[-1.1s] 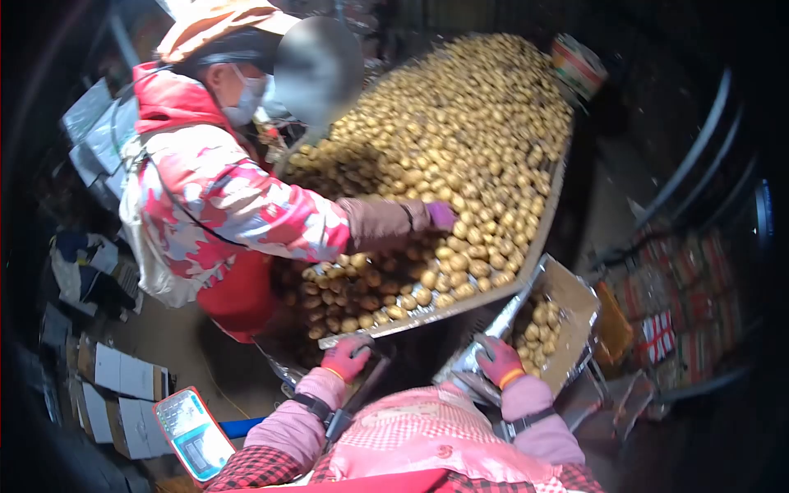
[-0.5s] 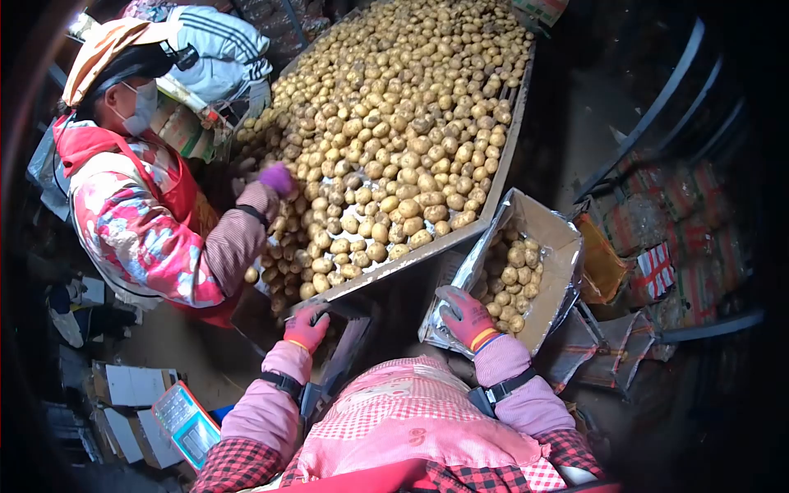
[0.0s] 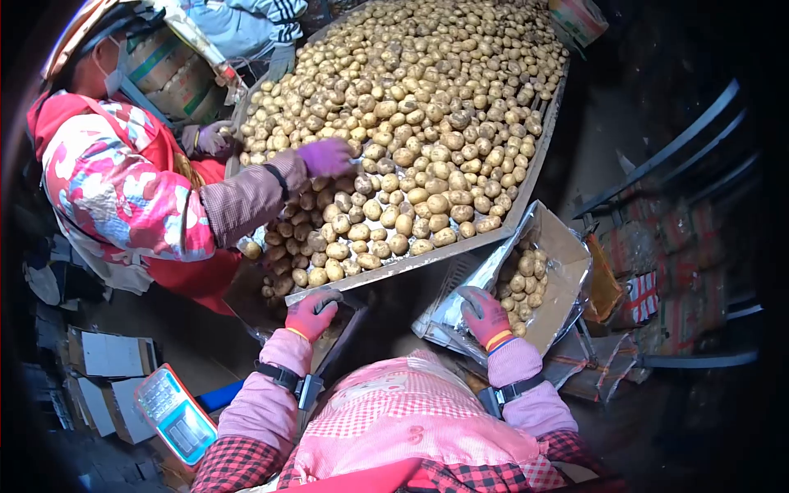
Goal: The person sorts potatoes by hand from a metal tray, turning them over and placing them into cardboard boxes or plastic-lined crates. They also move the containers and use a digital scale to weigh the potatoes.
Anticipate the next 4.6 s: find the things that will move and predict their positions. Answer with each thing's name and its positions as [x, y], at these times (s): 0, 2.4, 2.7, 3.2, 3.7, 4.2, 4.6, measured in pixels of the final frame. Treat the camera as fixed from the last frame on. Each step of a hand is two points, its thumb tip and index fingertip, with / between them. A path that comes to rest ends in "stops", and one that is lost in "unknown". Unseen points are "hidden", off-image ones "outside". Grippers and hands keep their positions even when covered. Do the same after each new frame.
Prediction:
pale yellow potato: hidden hidden hidden hidden [281, 453] outside outside
left hand: [334, 308]/[336, 297] [321, 261]/[334, 251] [255, 302]/[287, 313] [273, 407]/[280, 395] [266, 461]/[284, 449] outside outside/[258, 491]
right hand: [464, 308]/[462, 292] [306, 238]/[304, 231] [251, 318]/[259, 308] [243, 427]/[252, 419] [260, 445]/[277, 452] [247, 473]/[263, 475] [249, 481]/[265, 486]

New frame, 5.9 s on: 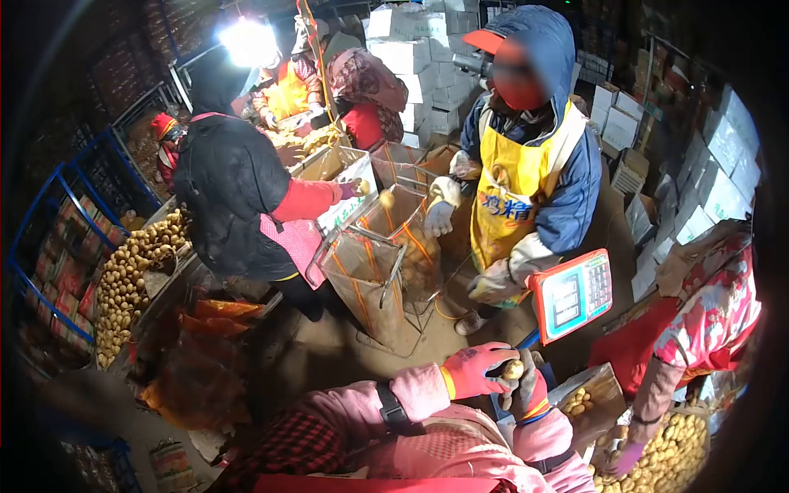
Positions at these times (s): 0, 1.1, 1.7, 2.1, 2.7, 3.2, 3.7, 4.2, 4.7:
pale yellow potato: [513, 369] [513, 393] [523, 403] [496, 369] [459, 322] [380, 243] [350, 230] [349, 228] [370, 232]
left hand: [501, 391]/[516, 352] [503, 407]/[521, 374] [517, 421]/[526, 386] [515, 423]/[518, 393] [452, 333]/[464, 316] [378, 247]/[386, 241] [347, 230]/[351, 220] [345, 221]/[347, 235] [364, 238]/[373, 248]
right hand: [520, 359]/[506, 356] [527, 387]/[516, 392] [537, 387]/[521, 405] [527, 391]/[506, 405] [466, 317]/[458, 334] [378, 234]/[378, 244] [360, 228]/[363, 239] [342, 230]/[350, 222] [351, 234]/[364, 229]

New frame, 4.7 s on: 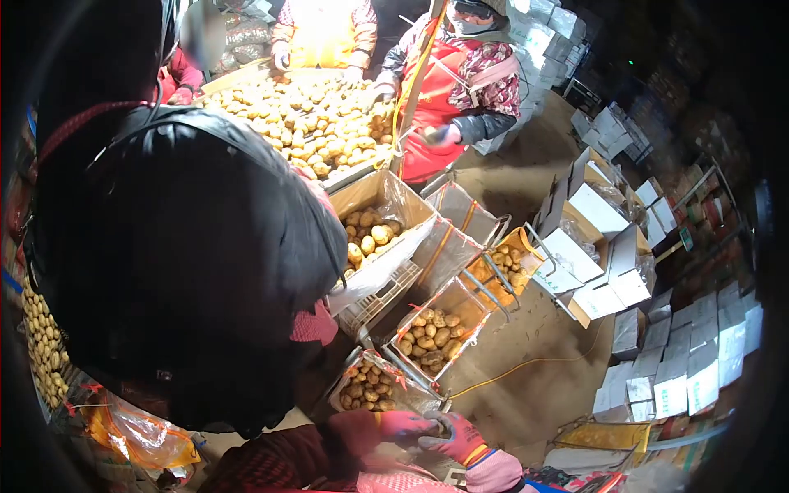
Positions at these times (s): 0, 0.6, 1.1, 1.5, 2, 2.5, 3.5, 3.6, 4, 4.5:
pale yellow potato: [440, 428] [441, 435] [441, 441] [449, 452] [459, 476] outside hidden outside outside hidden
left hand: [428, 429]/[431, 434] [439, 440]/[445, 426] [452, 425]/[455, 437] [459, 434]/[449, 455] [472, 464]/[456, 470] outside unknown
right hand: [421, 445]/[432, 418] [424, 446]/[440, 438] [447, 439]/[450, 435] [455, 447]/[454, 440] [463, 480]/[465, 472] outside unknown

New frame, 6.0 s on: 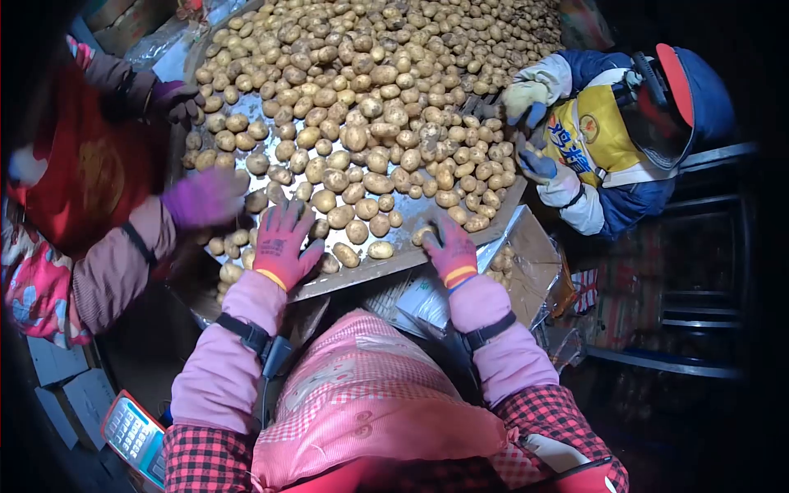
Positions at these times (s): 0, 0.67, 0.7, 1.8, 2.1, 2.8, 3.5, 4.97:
handful of small potatoes: hidden hidden hidden [356, 246] [341, 233] [308, 261] [342, 224] [454, 260]
left hand: [316, 245]/[311, 212] [358, 240]/[374, 244] [358, 235]/[376, 242] [348, 227]/[368, 221] [336, 227]/[356, 215] [295, 246]/[315, 234] [317, 206]/[352, 205] [470, 233]/[476, 208]
right hand: [423, 240]/[436, 210] [403, 211]/[407, 193] [402, 210]/[408, 194] [392, 190]/[403, 180] [388, 164]/[392, 135] [410, 150]/[415, 134] [381, 154]/[380, 127] [477, 247]/[466, 218]

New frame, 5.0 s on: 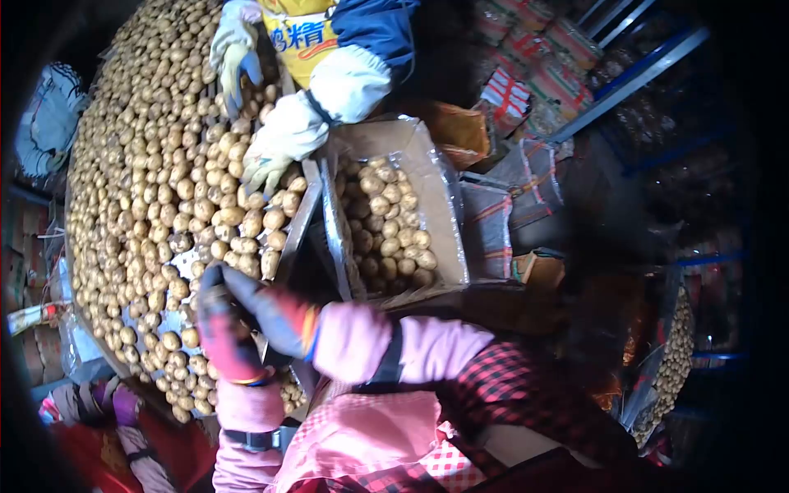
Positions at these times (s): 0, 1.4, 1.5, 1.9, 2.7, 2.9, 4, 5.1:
large round potato: hidden hidden hidden hidden [176, 210] [263, 190] hidden hidden
oblong blemished potato: hidden hidden hidden hidden hidden hidden [188, 352] [261, 426]
left hand: [214, 310]/[206, 280] [236, 376]/[218, 358] [240, 370]/[222, 351] [211, 360]/[190, 348] [225, 365]/[210, 348] [246, 347]/[230, 329] [184, 369]/[195, 344] [240, 429]/[261, 418]
right hand: [255, 283]/[240, 259] [219, 290]/[205, 240] [205, 324]/[180, 285] [162, 205]/[156, 179] [168, 205]/[169, 209] [244, 179]/[250, 194] [186, 346]/[177, 338] [247, 412]/[241, 403]

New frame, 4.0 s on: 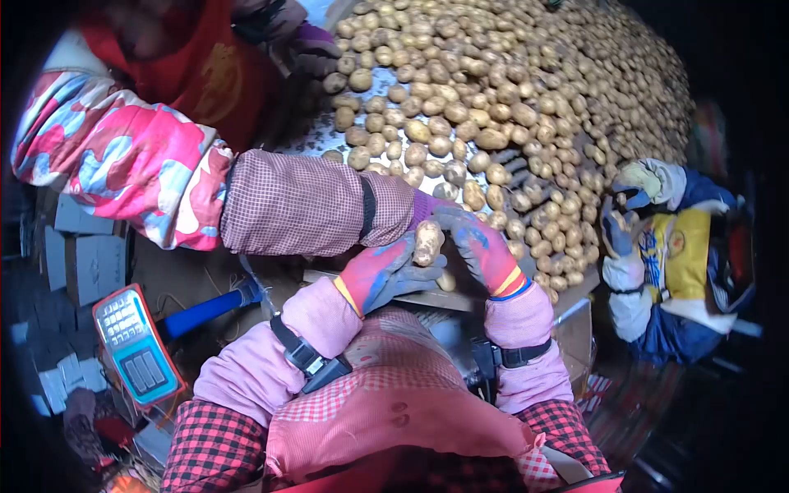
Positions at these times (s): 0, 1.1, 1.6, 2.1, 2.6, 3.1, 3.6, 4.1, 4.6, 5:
oblong blemished potato: [427, 243] [363, 353] [355, 336] [353, 333] [432, 295] hidden hidden hidden hidden hidden
small round potato: hidden hidden hidden hidden hidden hidden hidden [370, 283] [392, 287] [411, 290]
small yellow potato: hidden hidden hidden hidden hidden hidden hidden hidden [466, 257] [447, 251]
left hand: [408, 243]/[432, 244] [360, 342]/[379, 358] [356, 358]/[351, 320] [348, 347]/[359, 331] [428, 302]/[426, 296] [385, 262]/[399, 259] [401, 236]/[417, 240] [370, 263]/[389, 257] [382, 285]/[401, 274] [413, 258]/[433, 268]
right hand: [441, 247]/[435, 218] [373, 333]/[377, 318] [364, 353]/[366, 313] [359, 354]/[358, 311] [434, 326]/[450, 320] [465, 242]/[484, 218] [485, 199]/[486, 187] [497, 158]/[502, 149] [483, 271]/[479, 246] [440, 274]/[453, 240]

